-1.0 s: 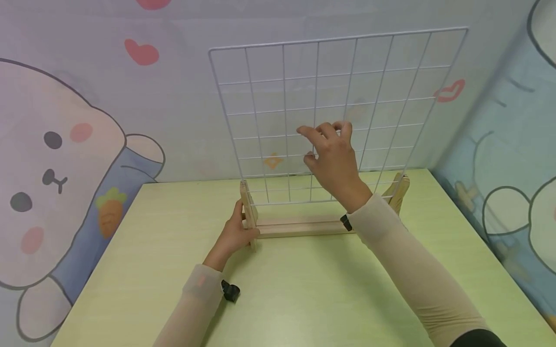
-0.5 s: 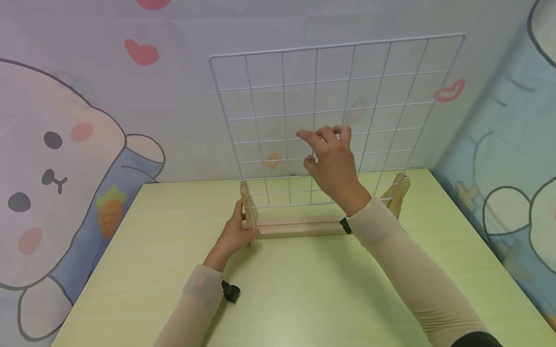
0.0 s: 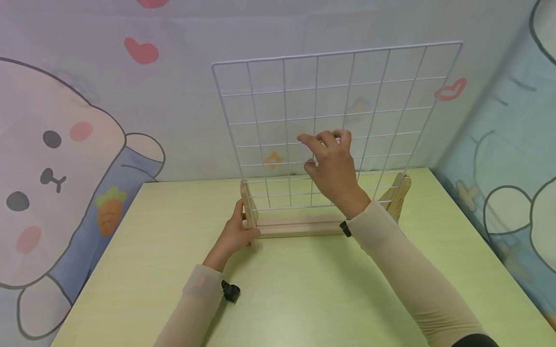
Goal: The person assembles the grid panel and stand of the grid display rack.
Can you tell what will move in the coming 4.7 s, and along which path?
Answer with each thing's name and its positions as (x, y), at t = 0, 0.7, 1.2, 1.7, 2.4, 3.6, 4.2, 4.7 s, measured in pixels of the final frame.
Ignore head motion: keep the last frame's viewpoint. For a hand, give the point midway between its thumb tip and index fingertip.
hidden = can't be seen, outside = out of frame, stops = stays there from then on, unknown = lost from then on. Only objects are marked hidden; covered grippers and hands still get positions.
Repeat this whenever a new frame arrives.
white wire grid panel: (330, 130) (328, 137) (328, 143) (328, 146) (327, 151) (327, 158) stops
right hand: (303, 150) (302, 157) (302, 161) (302, 164) (302, 169) (302, 175) stops

